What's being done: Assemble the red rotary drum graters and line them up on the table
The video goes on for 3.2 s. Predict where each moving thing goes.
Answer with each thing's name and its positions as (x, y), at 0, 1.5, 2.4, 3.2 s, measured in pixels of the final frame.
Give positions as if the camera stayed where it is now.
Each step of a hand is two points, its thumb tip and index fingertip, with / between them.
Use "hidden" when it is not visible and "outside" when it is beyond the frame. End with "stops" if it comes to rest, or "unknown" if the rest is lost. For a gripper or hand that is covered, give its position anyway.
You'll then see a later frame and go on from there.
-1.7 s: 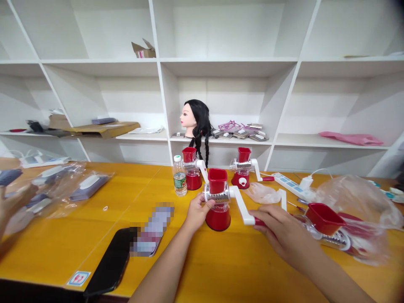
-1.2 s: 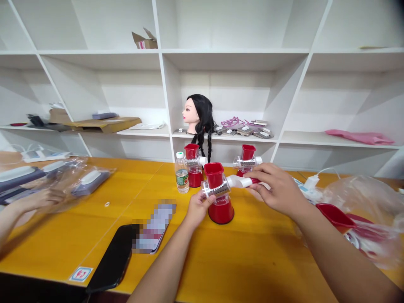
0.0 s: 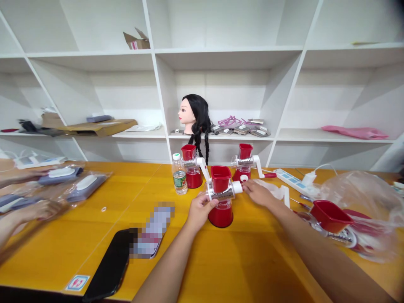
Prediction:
assembled red rotary grater: (221, 197) (220, 182) (224, 173) (231, 170)
left hand: (217, 199)/(212, 206) (213, 205)/(205, 187) (213, 206)/(208, 191) (216, 206)/(214, 194)
right hand: (244, 185)/(241, 187) (218, 172)/(220, 154) (221, 163)/(226, 148) (319, 221)/(321, 216)

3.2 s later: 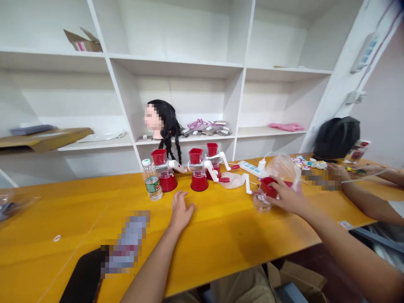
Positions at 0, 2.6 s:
clear plastic grater housing: (263, 200) (231, 206)
red food pusher: (269, 187) (231, 192)
red suction base: (287, 187) (311, 237)
translucent plastic bag: (284, 173) (191, 222)
left hand: (191, 204)/(188, 194) (153, 244)/(149, 240)
right hand: (265, 195)/(267, 191) (337, 241)/(295, 197)

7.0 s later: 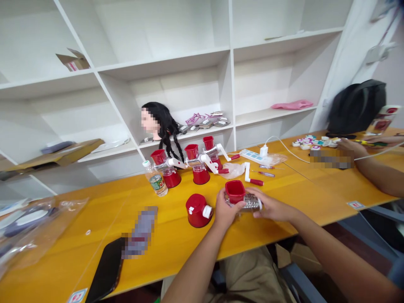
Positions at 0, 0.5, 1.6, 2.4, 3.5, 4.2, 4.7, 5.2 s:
clear plastic grater housing: (235, 202) (240, 204) (244, 205) (244, 206) (246, 203) (251, 213) (234, 209) (197, 184)
red food pusher: (235, 191) (240, 193) (243, 194) (245, 194) (274, 165) (268, 192) stops
steel grating drum: (251, 203) (246, 204) (244, 205) (243, 205) (244, 205) (250, 216) (234, 213) (196, 185)
left hand: (245, 202)/(230, 188) (242, 214)/(231, 194) (243, 215)/(228, 200) (235, 210)/(229, 205) (235, 209)/(229, 205) (235, 216)/(230, 212) (218, 223)/(213, 219) (184, 191)/(179, 191)
right hand: (253, 217)/(244, 191) (250, 208)/(247, 201) (252, 201)/(248, 198) (255, 203)/(252, 204) (282, 165)/(275, 169) (273, 191)/(266, 176) (240, 220)/(242, 195) (199, 193)/(197, 166)

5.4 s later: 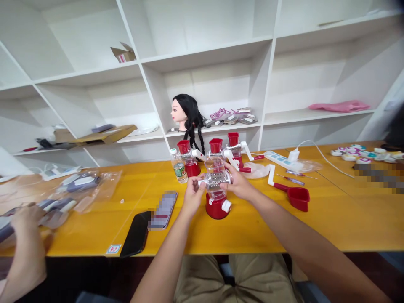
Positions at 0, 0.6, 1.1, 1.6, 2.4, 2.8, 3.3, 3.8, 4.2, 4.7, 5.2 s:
clear plastic grater housing: (217, 178) (216, 182) (215, 184) (218, 187) (218, 184) (215, 184) (219, 182) (220, 186) (220, 187) (220, 189) (223, 187)
steel grating drum: (217, 179) (217, 183) (215, 184) (219, 188) (218, 186) (214, 187) (219, 186) (221, 188) (221, 189) (220, 191) (223, 189)
left hand: (204, 182)/(201, 180) (214, 205)/(215, 190) (215, 206)/(213, 194) (218, 209)/(213, 194) (218, 210)/(214, 194) (218, 211)/(215, 194) (218, 210)/(214, 193) (219, 210)/(214, 195) (223, 211)/(213, 197) (227, 212)/(213, 198) (228, 213)/(217, 193)
right hand: (220, 186)/(218, 162) (221, 187)/(217, 170) (216, 192)/(217, 170) (223, 193)/(221, 172) (227, 189)/(213, 174) (224, 189)/(208, 175) (225, 191)/(217, 171) (223, 196)/(222, 173) (219, 199)/(228, 177) (212, 200)/(228, 181) (218, 199)/(228, 179)

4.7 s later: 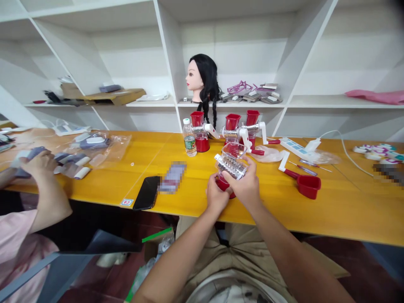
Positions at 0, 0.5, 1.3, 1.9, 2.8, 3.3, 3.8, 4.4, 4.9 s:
clear plastic grater housing: (232, 163) (235, 162) (237, 164) (232, 166) (231, 163) (219, 163) (226, 158) stops
red food pusher: (309, 186) (309, 186) (309, 186) (309, 186) (309, 186) (307, 183) (284, 144) (232, 132) (230, 128)
steel grating drum: (232, 166) (235, 165) (237, 168) (233, 169) (231, 165) (219, 164) (226, 160) stops
red suction base: (225, 184) (228, 186) (228, 187) (228, 188) (234, 187) (222, 185) (228, 180) (225, 179) (224, 179)
right hand: (224, 173)/(242, 157) (230, 173)/(241, 155) (228, 173)/(245, 160) (241, 187)/(255, 165) (247, 199)/(245, 183) (301, 189)/(303, 183) (303, 141)/(274, 143) (231, 136)/(229, 124) (231, 137)/(237, 137)

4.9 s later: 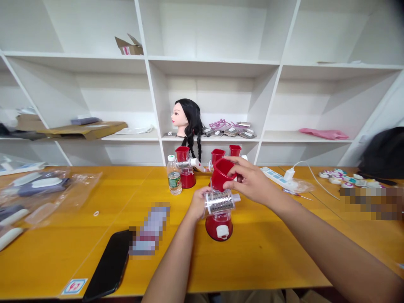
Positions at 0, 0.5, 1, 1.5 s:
clear plastic grater housing: (219, 203) (220, 202) (220, 206) (216, 211)
red food pusher: (222, 173) (227, 174) (214, 187) hidden
steel grating drum: (220, 204) (220, 203) (220, 205) (214, 210)
right hand: (224, 181)/(229, 181) (225, 175)/(230, 175) (212, 171)/(208, 164) (202, 186)/(206, 177)

